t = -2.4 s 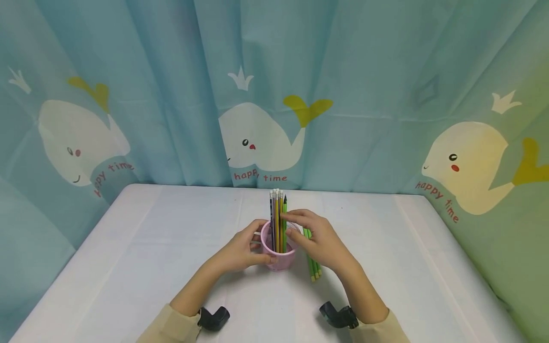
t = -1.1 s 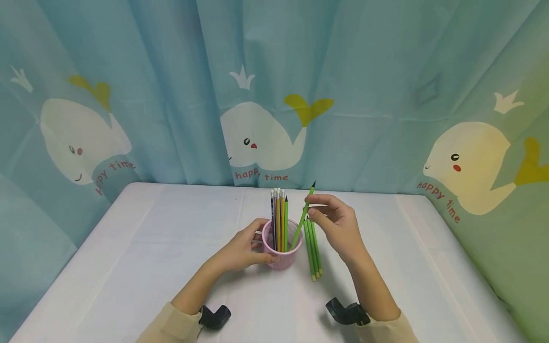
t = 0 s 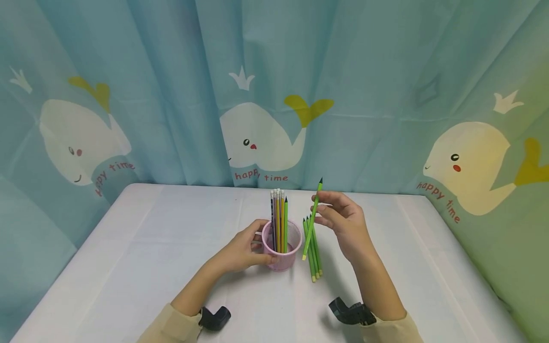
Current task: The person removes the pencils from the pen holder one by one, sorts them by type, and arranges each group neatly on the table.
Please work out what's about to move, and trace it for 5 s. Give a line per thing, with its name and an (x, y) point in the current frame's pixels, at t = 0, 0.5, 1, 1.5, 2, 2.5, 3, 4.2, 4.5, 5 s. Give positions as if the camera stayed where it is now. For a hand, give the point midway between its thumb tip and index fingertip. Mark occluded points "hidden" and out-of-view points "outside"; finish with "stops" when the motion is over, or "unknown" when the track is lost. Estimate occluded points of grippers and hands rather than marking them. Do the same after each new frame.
green pencil: (312, 218) (314, 219) (318, 218) (322, 219) (324, 221) (326, 225) (326, 233) (323, 242) (323, 244) (318, 246)
right hand: (317, 204) (317, 207) (322, 201) (325, 203) (327, 205) (327, 207) (325, 215) (321, 224) stops

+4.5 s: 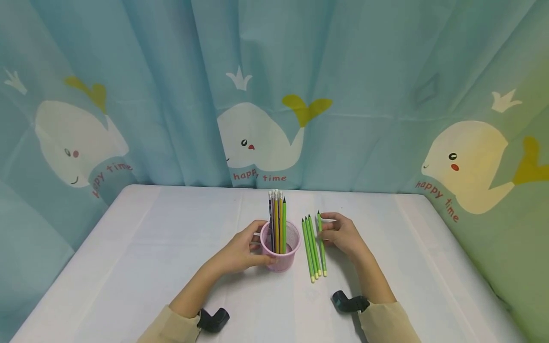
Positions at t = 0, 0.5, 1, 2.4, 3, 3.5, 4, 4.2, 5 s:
green pencil: (284, 228) (284, 228) (284, 228) (284, 228) (284, 228) (284, 228) (286, 227) (287, 225) (294, 220)
right hand: (320, 225) (319, 225) (318, 223) (292, 222) (285, 226) (286, 223) (286, 223) (287, 222) (299, 211)

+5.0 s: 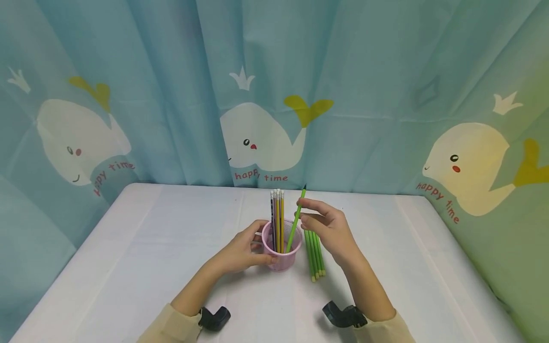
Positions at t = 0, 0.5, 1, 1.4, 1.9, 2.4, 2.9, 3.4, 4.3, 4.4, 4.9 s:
green pencil: (296, 220) (299, 216) (305, 216) (309, 220) (311, 219) (314, 218) (318, 217) (323, 218) (328, 223) (328, 224) (328, 230)
right hand: (300, 211) (307, 203) (311, 201) (310, 205) (315, 204) (318, 201) (322, 201) (325, 202) (327, 208) (327, 209) (326, 214)

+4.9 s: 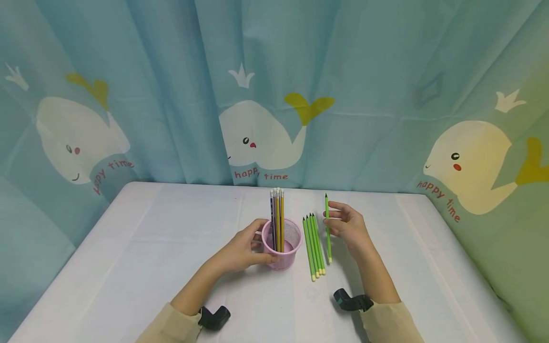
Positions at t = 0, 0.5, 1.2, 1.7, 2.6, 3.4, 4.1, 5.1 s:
green pencil: (329, 229) (327, 234) (324, 241) stops
left hand: (275, 242) (275, 242) (275, 242) (275, 242) (274, 233) (269, 211) (274, 214) (276, 215)
right hand: (326, 213) (325, 218) (322, 224) (320, 223) (286, 235) stops

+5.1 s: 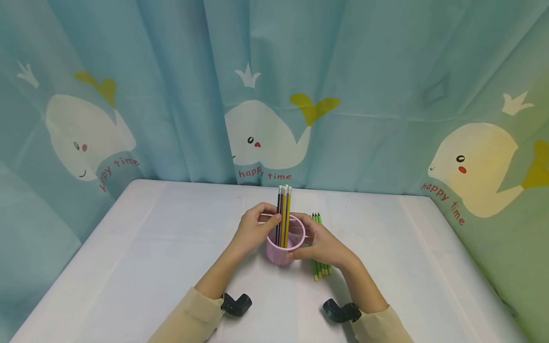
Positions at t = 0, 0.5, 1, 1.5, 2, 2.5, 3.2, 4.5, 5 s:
black striped pencil: (278, 220) (275, 217) (271, 210) (266, 201) (253, 195) (241, 197) (238, 206) (237, 229) (235, 236)
left hand: (279, 215) (277, 210) (273, 202) (266, 195) (252, 187) (241, 186) (238, 191) (240, 215) (240, 222)

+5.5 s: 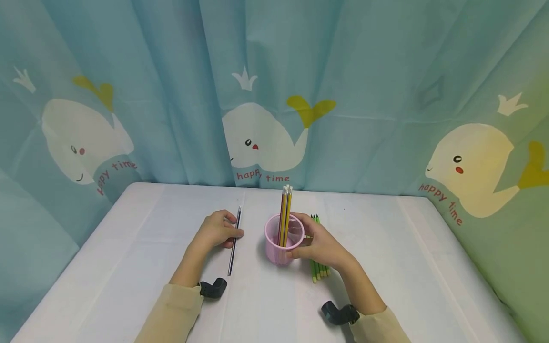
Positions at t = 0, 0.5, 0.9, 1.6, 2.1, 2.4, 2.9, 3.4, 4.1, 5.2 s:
red striped pencil: (281, 218) (281, 218) (281, 218) (281, 218) (281, 218) (282, 219) (280, 219) (277, 219) (274, 216) (267, 207)
left hand: (238, 229) (239, 229) (245, 219) (264, 215) (281, 225) (286, 227) (288, 225) (283, 224) (280, 218) (268, 205)

